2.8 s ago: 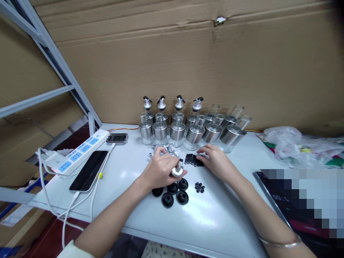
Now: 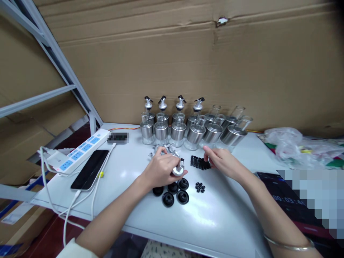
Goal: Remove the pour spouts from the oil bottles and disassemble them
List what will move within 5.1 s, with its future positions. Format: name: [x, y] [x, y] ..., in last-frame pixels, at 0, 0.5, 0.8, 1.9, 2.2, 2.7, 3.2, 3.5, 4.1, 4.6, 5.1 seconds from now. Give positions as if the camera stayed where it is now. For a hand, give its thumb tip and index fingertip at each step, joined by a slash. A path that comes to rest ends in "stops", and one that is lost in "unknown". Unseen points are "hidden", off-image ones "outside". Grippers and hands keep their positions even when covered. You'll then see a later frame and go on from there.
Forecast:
silver pour spout: [178, 170] [179, 170] [179, 171] [182, 164] stops
small black spout cap: hidden hidden hidden hidden hidden [193, 165] [198, 176] [198, 181] [199, 181] [197, 181] [196, 185]
left hand: [186, 171]/[178, 168] [187, 172]/[179, 169] [186, 172]/[178, 169] [186, 174]/[181, 166] [186, 173]/[184, 165] stops
right hand: [203, 147]/[207, 163] [196, 153]/[194, 163] [193, 155]/[192, 165] [188, 157]/[186, 160] [190, 155]/[192, 165] [189, 163]/[204, 175] [198, 174]/[198, 180] [196, 177]/[202, 184] [193, 178]/[204, 183] [195, 181]/[201, 185] [209, 197]/[201, 188]

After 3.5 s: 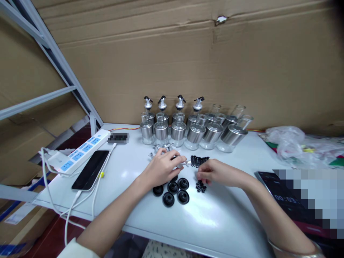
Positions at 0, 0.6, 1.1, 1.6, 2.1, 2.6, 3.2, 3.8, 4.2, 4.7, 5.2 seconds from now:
small black spout cap: [199, 181] [199, 181] [198, 181] [196, 185] [195, 185] [195, 187] hidden hidden hidden hidden hidden
left hand: [182, 167]/[184, 162] [182, 167]/[184, 162] [182, 167]/[185, 162] [182, 168]/[185, 163] [183, 169]/[185, 163] [182, 168]/[184, 162] [186, 173]/[185, 162] [186, 174]/[186, 159] [186, 172]/[184, 157] [185, 171]/[184, 154] [183, 164]/[180, 151]
right hand: [196, 177]/[203, 184] [193, 178]/[204, 183] [195, 181]/[202, 185] [210, 197]/[201, 188] [191, 183]/[203, 189] [194, 188]/[197, 190] [187, 171]/[188, 173] [184, 164]/[184, 163] [189, 156]/[194, 167] [188, 156]/[196, 172] [179, 160]/[181, 165]

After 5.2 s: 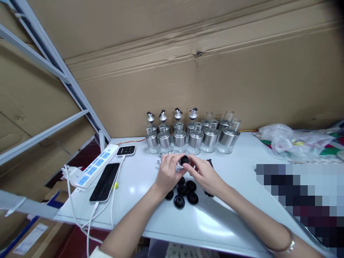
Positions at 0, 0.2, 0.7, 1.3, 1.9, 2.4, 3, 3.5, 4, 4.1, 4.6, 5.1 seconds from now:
black round spout stopper: [185, 161] [191, 159] [185, 157] [182, 162] [194, 153] [190, 160] [187, 177] stops
glass oil bottle with steel sleeve: [191, 129] [191, 129] [191, 129] [191, 129] [191, 129] [191, 129] [191, 129] [191, 129] [191, 129] [191, 129] [191, 129] [201, 102]
silver pour spout with black stopper: [193, 114] [193, 114] [193, 114] [193, 114] [193, 114] [193, 114] [193, 114] [193, 114] [193, 114] [193, 114] [193, 115] [220, 78]
black spout lever: [195, 109] [195, 109] [195, 109] [195, 109] [195, 109] [195, 109] [195, 109] [195, 109] [195, 109] [195, 109] [194, 110] [226, 70]
left hand: [187, 166]/[183, 155] [184, 163]/[184, 155] [178, 157]/[176, 156] [172, 153]/[168, 166] [164, 153]/[165, 158] [173, 157]/[172, 153] [181, 164]/[177, 153] [182, 169]/[178, 154] [180, 165]/[176, 151] [180, 163]/[175, 149] [173, 155]/[170, 145] [174, 155]/[168, 144]
right hand: [183, 162]/[186, 168] [187, 152]/[193, 170] [183, 153]/[187, 164] [182, 164]/[180, 162] [198, 157]/[191, 152] [193, 163]/[189, 159] [189, 173]/[184, 175] [186, 169]/[180, 163] [187, 167]/[181, 161] [189, 163]/[184, 158] [196, 111]/[196, 112] [201, 83]/[198, 90]

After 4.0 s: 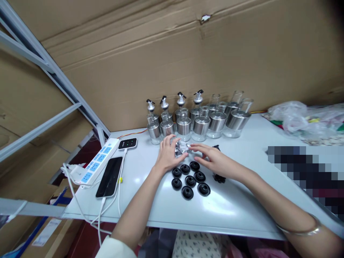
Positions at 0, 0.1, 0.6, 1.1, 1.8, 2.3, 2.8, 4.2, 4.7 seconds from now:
glass oil bottle with steel sleeve: [195, 115] [195, 115] [195, 115] [210, 80] [186, 142] [197, 156] [195, 158] [212, 118] [201, 111]
silver pour spout with black stopper: [198, 97] [198, 97] [197, 98] [235, 43] [207, 108] [208, 108] [205, 112] [232, 95] [210, 108]
black spout lever: [200, 92] [200, 92] [199, 92] [245, 30] [214, 103] [209, 98] hidden hidden hidden
left hand: [186, 154]/[181, 139] [186, 152]/[180, 138] [178, 144]/[174, 134] [180, 144]/[173, 132] [189, 155]/[178, 134] [207, 179]/[201, 154] [195, 176]/[209, 161] [144, 138]/[144, 132] [145, 138]/[152, 131]
right hand: [195, 155]/[188, 149] [198, 151]/[191, 146] [201, 93]/[201, 94] [210, 55]/[206, 65] [190, 99]/[203, 103] [191, 104]/[201, 100] [195, 99]/[207, 102] [214, 100]/[221, 107] [201, 111]/[203, 114]

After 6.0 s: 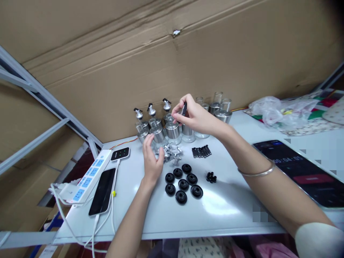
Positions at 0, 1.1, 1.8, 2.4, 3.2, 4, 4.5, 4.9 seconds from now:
silver pour spout with black stopper: [183, 111] [186, 167] [185, 171] [185, 170] [184, 171] [174, 161] [176, 161] [177, 161]
black spout lever: [184, 108] [188, 164] [187, 163] [186, 161] hidden [178, 155] stops
left hand: [161, 148]/[154, 136] [190, 171]/[183, 175] [188, 171]/[180, 177] [187, 171]/[185, 176] [188, 170]/[190, 173] [179, 160]/[176, 164] [176, 160]/[177, 163] [174, 161]/[177, 163]
right hand: [172, 116]/[182, 109] [176, 170]/[189, 164] [180, 173]/[191, 163] [182, 169]/[189, 159] [183, 165]/[186, 160] [176, 162]/[181, 156] [178, 160]/[181, 157] [179, 161]/[181, 159]

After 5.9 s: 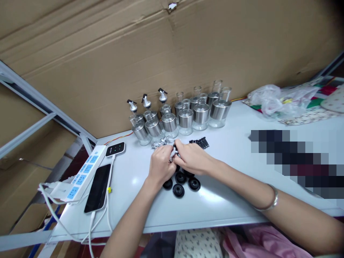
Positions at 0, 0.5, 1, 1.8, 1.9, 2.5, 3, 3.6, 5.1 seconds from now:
black spout lever: [175, 146] [188, 143] [201, 140] [203, 141] [203, 142] [205, 140] stops
small black spout cap: hidden hidden hidden hidden hidden hidden [187, 151] [207, 161] [208, 163]
left hand: [170, 157]/[173, 158] [168, 158]/[171, 161] [168, 154]/[170, 156] [173, 152]/[173, 156] [176, 153]/[173, 155] [184, 157]/[178, 160] [178, 156]/[179, 158] stops
right hand: [176, 154]/[176, 152] [178, 157]/[176, 154] [192, 131]/[191, 136] [206, 142]/[205, 142] [204, 140]/[205, 140] [177, 149]/[184, 157] [180, 150]/[197, 155] [209, 161]/[206, 163] [211, 166]/[207, 161]

